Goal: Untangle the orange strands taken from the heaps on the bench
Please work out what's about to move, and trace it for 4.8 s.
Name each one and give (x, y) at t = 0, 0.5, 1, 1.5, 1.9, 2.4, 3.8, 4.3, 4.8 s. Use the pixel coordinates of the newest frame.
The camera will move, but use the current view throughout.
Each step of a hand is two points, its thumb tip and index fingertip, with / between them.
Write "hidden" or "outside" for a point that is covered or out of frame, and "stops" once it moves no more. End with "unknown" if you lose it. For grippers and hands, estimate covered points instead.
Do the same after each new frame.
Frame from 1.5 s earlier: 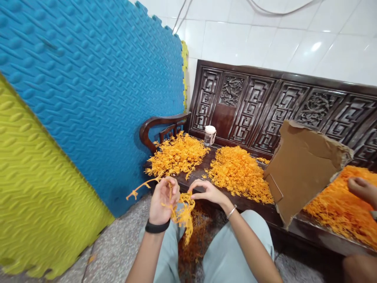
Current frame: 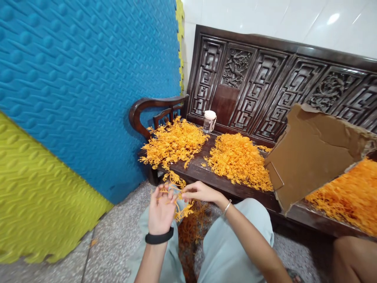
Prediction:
tangled orange branching sprig: (177, 196) (185, 195) (183, 197) (184, 199) (187, 197) (187, 188) (189, 182) (197, 190) (198, 189)
left hand: (161, 187)/(161, 188) (166, 188)/(165, 191) (166, 187)/(164, 194) (165, 189)/(164, 198) (165, 190)/(165, 200) (174, 189)/(171, 199) (181, 186)/(178, 201) (184, 193)/(180, 206) (183, 190)/(178, 202)
right hand: (183, 197)/(181, 199) (188, 191)/(187, 188) (194, 190)/(191, 190) (187, 198)/(190, 204) (189, 198)/(188, 198) (195, 180)/(194, 182) (203, 169)/(200, 171) (246, 154)/(245, 154) unknown

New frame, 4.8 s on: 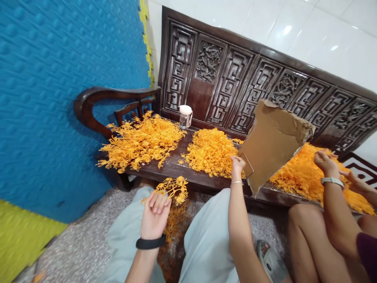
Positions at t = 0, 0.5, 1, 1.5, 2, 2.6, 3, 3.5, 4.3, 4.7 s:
tangled orange branching sprig: (173, 189) (163, 186) (161, 184) (152, 181) (152, 181) (160, 182) (167, 182) (168, 182) (172, 192) (170, 186)
left hand: (156, 193)/(150, 207) (144, 193)/(138, 208) (142, 196)/(137, 212) (139, 197)/(135, 214) (142, 196)/(137, 212) (148, 194)/(143, 210) (160, 192)/(156, 210) (162, 193)/(158, 210) (163, 203)/(158, 222) (157, 197)/(152, 216)

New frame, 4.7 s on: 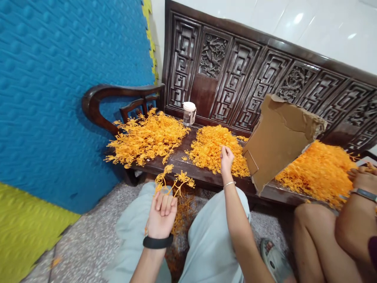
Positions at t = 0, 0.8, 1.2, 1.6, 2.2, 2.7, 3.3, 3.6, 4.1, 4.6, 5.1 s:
tangled orange branching sprig: (174, 182) (157, 179) (153, 181) (156, 182) (156, 185) (153, 185) (152, 183) (155, 183) (155, 183) (157, 184) (159, 183)
left hand: (162, 192)/(157, 209) (173, 192)/(170, 190) (163, 188)/(161, 187) (168, 190)/(166, 192) (168, 190)/(168, 189) (167, 191)/(168, 190) (168, 191)/(170, 192) (167, 192)/(168, 193) (168, 191)/(168, 192) (168, 192)/(168, 193) (167, 194)/(166, 200)
right hand: (225, 147)/(221, 149) (172, 187)/(170, 186) (171, 189)/(171, 188) (171, 185)/(171, 185) (172, 187)/(173, 188) (171, 188)/(166, 188) (170, 191)/(176, 193) (168, 190)/(175, 192) (167, 189)/(172, 189) (169, 190)/(167, 191) (167, 193)/(173, 192)

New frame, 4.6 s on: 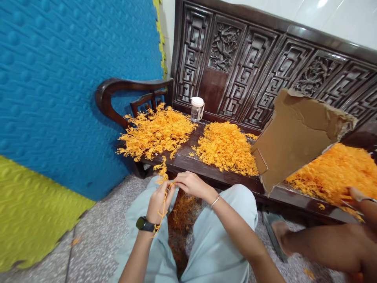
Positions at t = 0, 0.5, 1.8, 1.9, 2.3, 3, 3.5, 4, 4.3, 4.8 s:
tangled orange branching sprig: (164, 178) (166, 177) (152, 176) (150, 180) (165, 179) (168, 176) (176, 192) (175, 206) (177, 208) (169, 199)
left hand: (174, 186)/(174, 188) (173, 188)/(172, 195) (160, 183)/(161, 186) (159, 181)/(162, 184) (173, 183)/(176, 188) (176, 184)/(178, 189) (156, 184)/(161, 205) (149, 187)/(151, 208) (157, 193)/(152, 216) (156, 184)/(156, 191)
right hand: (176, 184)/(173, 185) (173, 187)/(179, 187) (187, 168)/(183, 167) (186, 170)/(181, 169) (176, 184)/(173, 180) (252, 153)/(252, 153) (245, 155)/(247, 155) (196, 168)/(193, 168) (185, 176)/(181, 170) (190, 179)/(190, 179)

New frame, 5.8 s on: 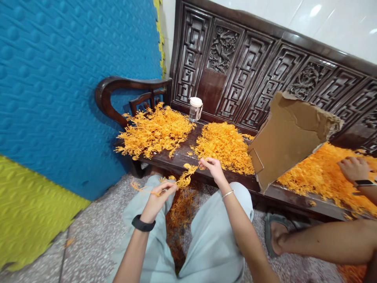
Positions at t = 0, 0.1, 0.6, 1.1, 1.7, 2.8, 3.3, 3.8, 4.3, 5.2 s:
tangled orange branching sprig: (183, 179) (180, 177) (188, 181) (201, 180) (208, 198) (185, 183) (182, 185) (193, 186) (203, 196) (182, 187)
left hand: (178, 187)/(177, 189) (175, 184)/(174, 192) (188, 189)/(180, 201) (206, 190)/(199, 203) (212, 207)/(203, 216) (175, 182)/(172, 196) (178, 183)/(174, 194) (194, 187)/(189, 199) (199, 195)/(193, 211) (183, 190)/(178, 202)
right hand: (201, 160)/(200, 165) (201, 160)/(200, 165) (207, 157)/(206, 162) (220, 154)/(216, 156) (237, 154)/(237, 157) (210, 155)/(202, 159) (194, 170)/(194, 170) (201, 161)/(204, 163) (256, 152)/(258, 153) (190, 169)/(190, 172)

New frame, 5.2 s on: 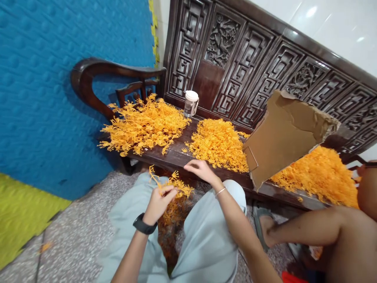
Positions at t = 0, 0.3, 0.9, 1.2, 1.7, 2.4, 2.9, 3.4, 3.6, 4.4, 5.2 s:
tangled orange branching sprig: (177, 186) (172, 187) (183, 179) (187, 179) (187, 192) (171, 181) (175, 184) (178, 183) (175, 184) (210, 203) (182, 179)
left hand: (177, 190)/(171, 202) (182, 191)/(176, 202) (192, 188)/(187, 201) (194, 189)/(187, 203) (183, 185)/(177, 202) (144, 181)/(135, 196) (153, 180)/(145, 193) (155, 180)/(148, 191) (154, 180)/(147, 191) (194, 198)/(184, 214) (164, 183)/(155, 197)
right hand: (186, 167)/(185, 170) (169, 177)/(175, 181) (193, 157)/(190, 165) (206, 152)/(201, 158) (245, 150)/(244, 149) (244, 148)/(244, 147) (187, 164)/(180, 162) (188, 164)/(190, 166) (187, 170)/(189, 170) (246, 148)/(244, 149) (240, 147)/(242, 149)

